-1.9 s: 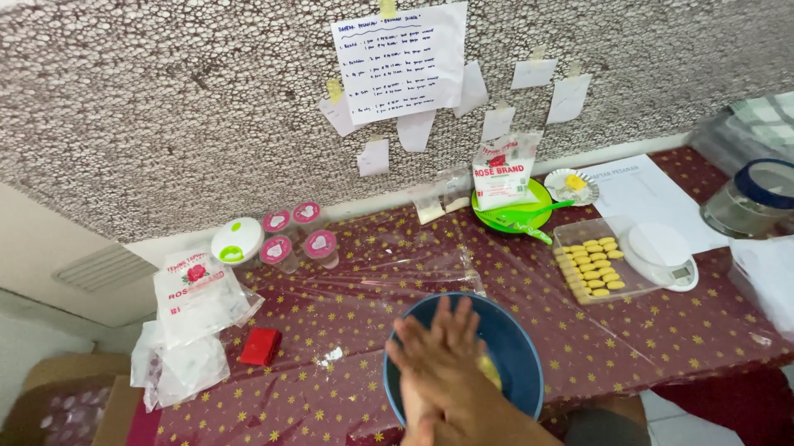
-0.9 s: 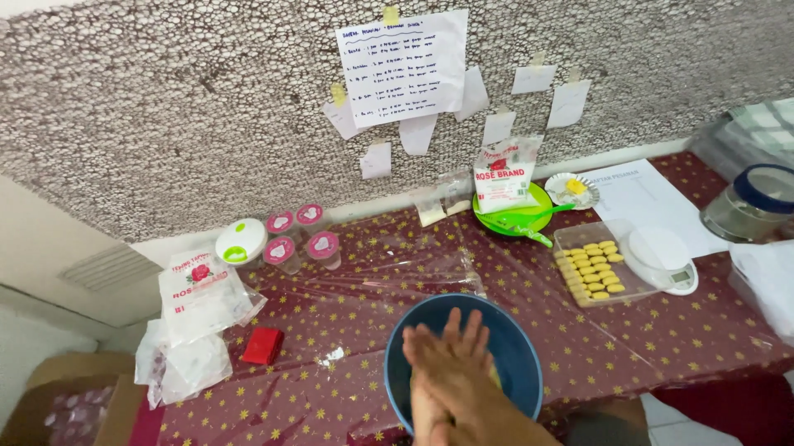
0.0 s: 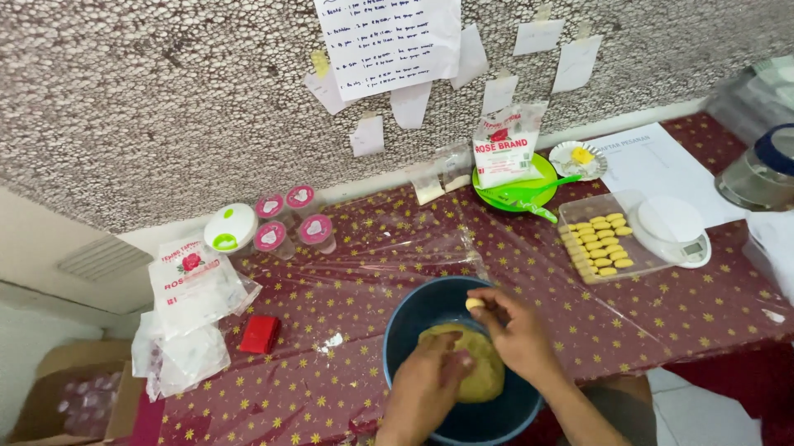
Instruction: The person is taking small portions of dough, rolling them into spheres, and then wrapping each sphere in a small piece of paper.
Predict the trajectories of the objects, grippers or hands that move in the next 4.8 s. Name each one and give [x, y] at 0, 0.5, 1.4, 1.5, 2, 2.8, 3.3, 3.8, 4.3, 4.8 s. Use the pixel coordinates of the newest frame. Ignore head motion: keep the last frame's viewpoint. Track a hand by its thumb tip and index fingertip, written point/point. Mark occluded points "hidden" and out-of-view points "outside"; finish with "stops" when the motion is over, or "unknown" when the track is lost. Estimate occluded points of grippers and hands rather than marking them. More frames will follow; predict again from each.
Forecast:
small piece of yellow dough: [474, 304] [473, 305] [454, 326] [454, 327] [456, 324] [458, 333] [460, 337] [462, 327] stops
small pink plastic spatula: hidden [462, 367] [454, 310] [456, 310] [461, 317] [470, 330] [475, 335] [453, 333] [439, 341] [472, 326]
left hand: [461, 357]/[456, 335] [455, 389]/[454, 344] [442, 333]/[455, 305] [440, 332]/[454, 305] [448, 323]/[457, 309] [452, 329]/[456, 325] [451, 327]/[448, 315] [448, 328]/[452, 323] [460, 334]/[457, 324] [452, 331]/[453, 320]
right hand: [473, 312]/[467, 297] [469, 309]/[464, 300] [453, 329]/[444, 326] [453, 330]/[444, 328] [455, 328]/[446, 303] [450, 345]/[440, 326] [449, 347]/[441, 332] [454, 336]/[445, 323] [456, 329]/[447, 321] [452, 342]/[442, 318]

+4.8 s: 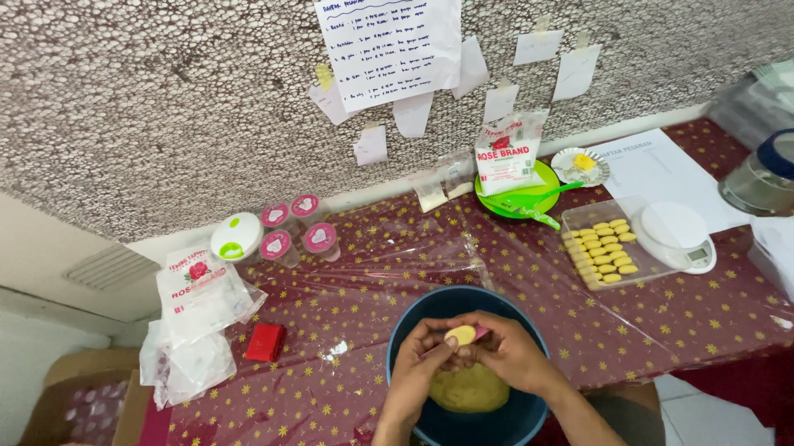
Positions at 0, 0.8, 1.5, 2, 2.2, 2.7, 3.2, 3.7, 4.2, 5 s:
small piece of yellow dough: [462, 334] [468, 351] [464, 337] [463, 330] [466, 332] [467, 334] [467, 342] [463, 337] [465, 344] [462, 331]
small pink plastic spatula: [475, 333] [478, 348] [478, 336] [449, 340] [450, 342] [449, 346] [453, 347] [442, 354] stops
left hand: [456, 339]/[457, 327] [462, 345]/[451, 353] [455, 339]/[459, 339] [459, 341]/[457, 335] [461, 339]/[460, 337] [462, 342]/[457, 343] [457, 340]/[459, 343] [464, 348]/[461, 340] [455, 342]/[458, 343] [462, 345]/[458, 333]
right hand: [456, 349]/[446, 326] [452, 365]/[442, 349] [458, 346]/[447, 333] [461, 336]/[452, 318] [461, 338]/[455, 323] [460, 339]/[457, 329] [462, 336]/[459, 331] [462, 335]/[458, 327] [464, 334]/[459, 332] [465, 332]/[454, 315]

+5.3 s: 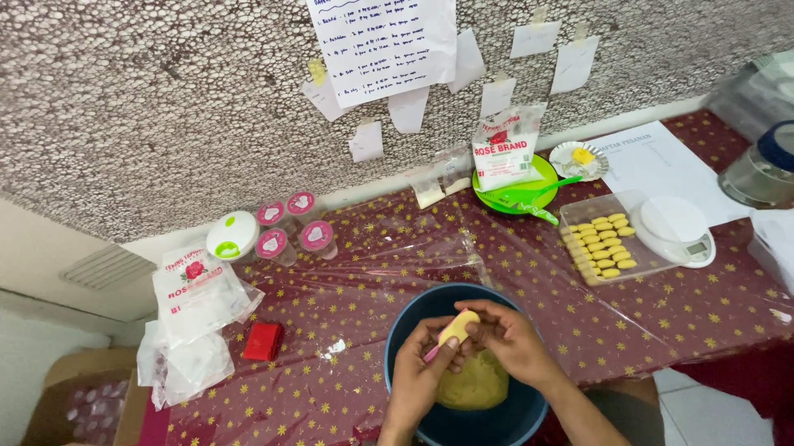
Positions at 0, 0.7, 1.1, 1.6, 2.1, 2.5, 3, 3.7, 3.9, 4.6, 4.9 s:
small piece of yellow dough: [459, 327] [464, 339] [463, 344] [461, 333] [460, 329] [462, 335] [460, 338] [461, 337] [460, 337] [465, 343] [459, 338]
left hand: [457, 339]/[457, 323] [457, 337]/[462, 337] [458, 337]/[459, 347] [450, 334]/[458, 329] [461, 343]/[460, 325] [454, 340]/[462, 332] [459, 336]/[458, 341] [456, 337]/[456, 340] [454, 337]/[455, 339] [462, 343]/[461, 347] [452, 338]/[450, 336]
right hand: [465, 328]/[455, 309] [462, 327]/[459, 326] [462, 328]/[460, 332] [461, 330]/[456, 323] [461, 332]/[457, 316] [460, 331]/[457, 324] [461, 326]/[458, 329] [463, 325]/[459, 330] [462, 325]/[458, 323] [467, 322]/[467, 334] [464, 327]/[463, 336]

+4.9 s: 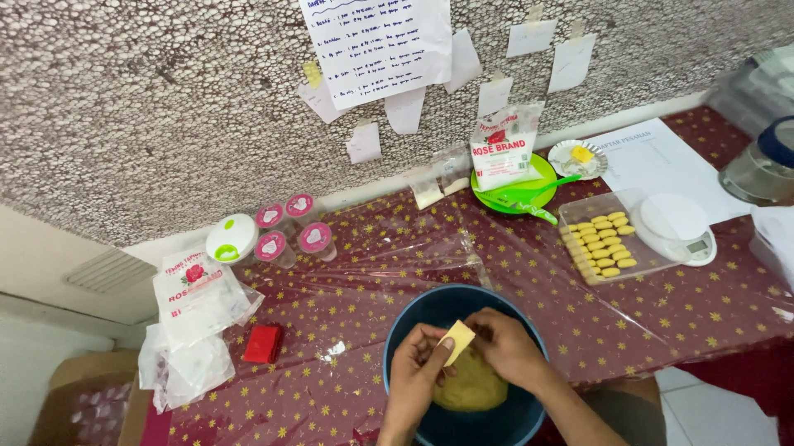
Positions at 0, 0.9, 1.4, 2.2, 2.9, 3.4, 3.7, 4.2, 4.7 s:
small pink plastic spatula: [444, 348] [449, 332] [460, 327] [453, 344] [446, 360] [457, 316] [456, 321] [459, 322] hidden
left hand: [451, 339]/[449, 337] [449, 338]/[450, 311] [453, 341]/[463, 323] [452, 340]/[463, 324] [467, 351]/[467, 323] [450, 337]/[459, 322] [447, 336]/[462, 331] [452, 339]/[464, 326] [458, 342]/[468, 338]
right hand: [463, 328]/[462, 337] [467, 316]/[466, 340] [465, 321]/[467, 328] [465, 318]/[468, 329] [465, 321]/[467, 326] [458, 336]/[451, 314] [458, 339]/[452, 319] [463, 322]/[455, 325] [463, 323]/[461, 334]

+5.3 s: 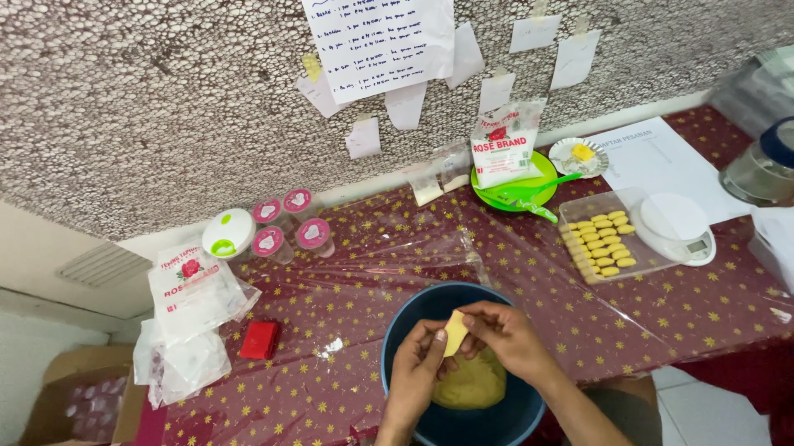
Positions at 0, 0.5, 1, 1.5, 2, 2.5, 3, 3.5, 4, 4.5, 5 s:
small piece of yellow dough: [454, 333] [453, 337] [454, 327] [453, 325] [451, 325] [460, 318] [464, 316] [475, 318] [466, 318] [477, 316] [472, 312]
small pink plastic spatula: hidden [441, 365] [443, 360] [443, 358] [443, 359] [450, 343] [455, 345] [460, 348] [452, 347] [461, 341] [459, 334]
left hand: [445, 331]/[456, 330] [442, 328]/[457, 333] [443, 329]/[453, 314] [439, 331]/[451, 313] [439, 333]/[447, 309] [455, 353]/[452, 307] [457, 353]/[457, 310] [459, 354]/[464, 316] [453, 349]/[458, 311] [460, 350]/[465, 314] [451, 348]/[454, 312]
right hand: [465, 318]/[451, 312] [464, 323]/[452, 315] [464, 323]/[455, 306] [451, 340]/[450, 305] [452, 343]/[446, 302] [448, 343]/[452, 291] [453, 334]/[458, 291] [456, 330]/[461, 291] [452, 333]/[455, 291] [461, 327]/[465, 285] [463, 323]/[464, 287]

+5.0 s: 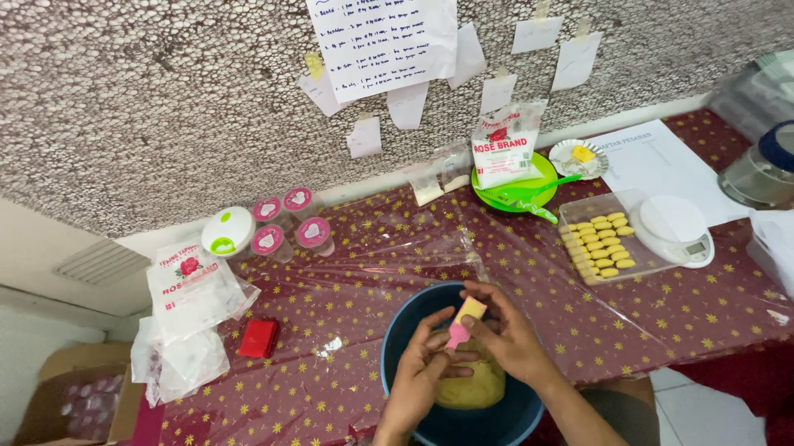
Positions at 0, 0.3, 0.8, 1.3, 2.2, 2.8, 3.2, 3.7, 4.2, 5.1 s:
right hand: [462, 322]/[464, 286] [460, 324]/[460, 293] [462, 323]/[463, 294] [464, 318]/[466, 293] [460, 330]/[458, 293] [467, 324]/[458, 291] [466, 320]/[458, 290] [464, 319]/[462, 298] [472, 310]/[469, 304] [467, 315]/[462, 304]

